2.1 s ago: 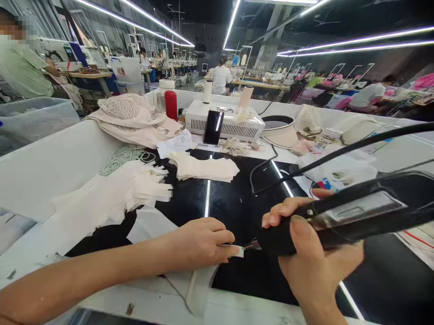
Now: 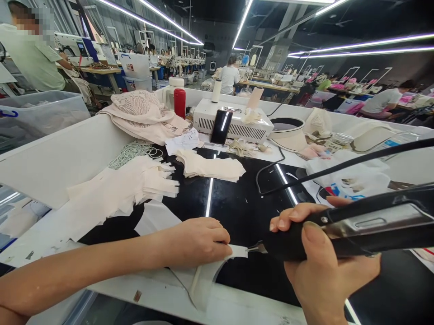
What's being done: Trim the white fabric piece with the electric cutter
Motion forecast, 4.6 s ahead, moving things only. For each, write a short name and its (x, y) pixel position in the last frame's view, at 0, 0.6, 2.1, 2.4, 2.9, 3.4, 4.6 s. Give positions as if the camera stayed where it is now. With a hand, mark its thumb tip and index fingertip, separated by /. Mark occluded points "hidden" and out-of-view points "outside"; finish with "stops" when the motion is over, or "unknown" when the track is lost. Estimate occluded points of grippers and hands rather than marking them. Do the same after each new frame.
black electric cutter: (356, 229) (326, 225) (336, 237) (340, 237) (349, 257) (362, 279) (337, 240)
white fabric piece: (189, 251) (187, 251) (187, 251) (187, 251) (189, 248) (191, 244) (195, 240)
left hand: (224, 248)/(223, 254) (218, 247)/(220, 251) (218, 247)/(221, 251) (219, 246)/(222, 251) (198, 252)/(215, 256) (201, 252)/(217, 258) (226, 323)/(232, 261)
right hand: (296, 214)/(325, 200) (288, 212)/(317, 194) (295, 223)/(325, 206) (293, 223)/(325, 206) (296, 235)/(333, 219) (303, 251)/(340, 233) (284, 223)/(318, 208)

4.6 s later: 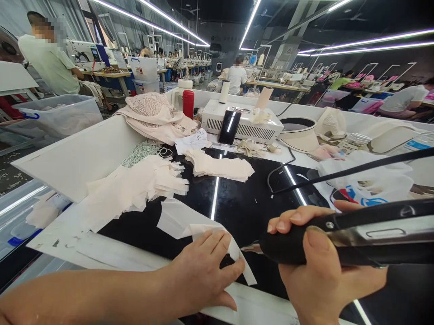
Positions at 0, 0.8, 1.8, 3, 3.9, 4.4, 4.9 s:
black electric cutter: (356, 236) (327, 222) (308, 218) (383, 267) (378, 270) (363, 272) (349, 251)
white fabric piece: (205, 237) (203, 237) (201, 236) (214, 248) stops
left hand: (237, 319)/(242, 258) (234, 316)/(237, 263) (227, 308)/(230, 258) (220, 282)/(218, 264) (237, 269)/(241, 267) (231, 266)/(239, 261) (231, 263)/(240, 262)
right hand: (300, 218)/(336, 204) (277, 208)/(307, 197) (269, 205)/(302, 190) (319, 242)/(361, 225) (324, 246)/(359, 228) (318, 248)/(361, 227) (308, 232)/(341, 217)

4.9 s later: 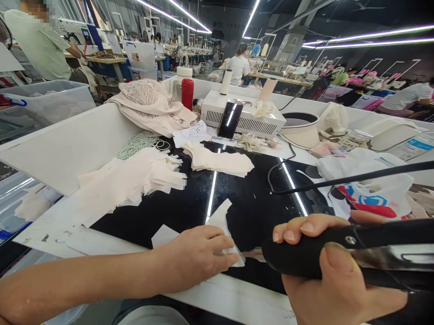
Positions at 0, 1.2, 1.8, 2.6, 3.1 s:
black electric cutter: (359, 255) (334, 219) (330, 220) (302, 195) (306, 204)
left hand: (228, 259)/(237, 258) (226, 261)/(236, 253) (218, 257)/(223, 237) (222, 265)/(222, 239) (221, 241)/(217, 234)
right hand: (315, 233)/(350, 217) (281, 202)/(314, 191) (282, 205)/(317, 191) (261, 183)/(291, 173) (264, 193)/(296, 180)

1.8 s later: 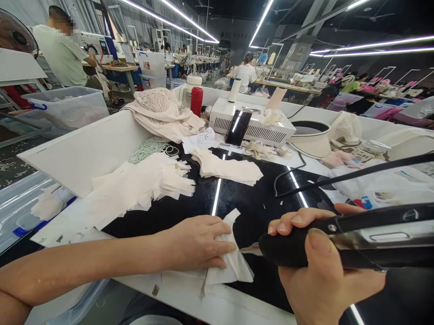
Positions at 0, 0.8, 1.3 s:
black electric cutter: (356, 240) (323, 211) (328, 221)
left hand: (228, 269)/(233, 248) (231, 277)/(232, 250) (232, 252)/(227, 245)
right hand: (301, 221)/(339, 207) (277, 196)/(309, 186) (282, 206)/(315, 195)

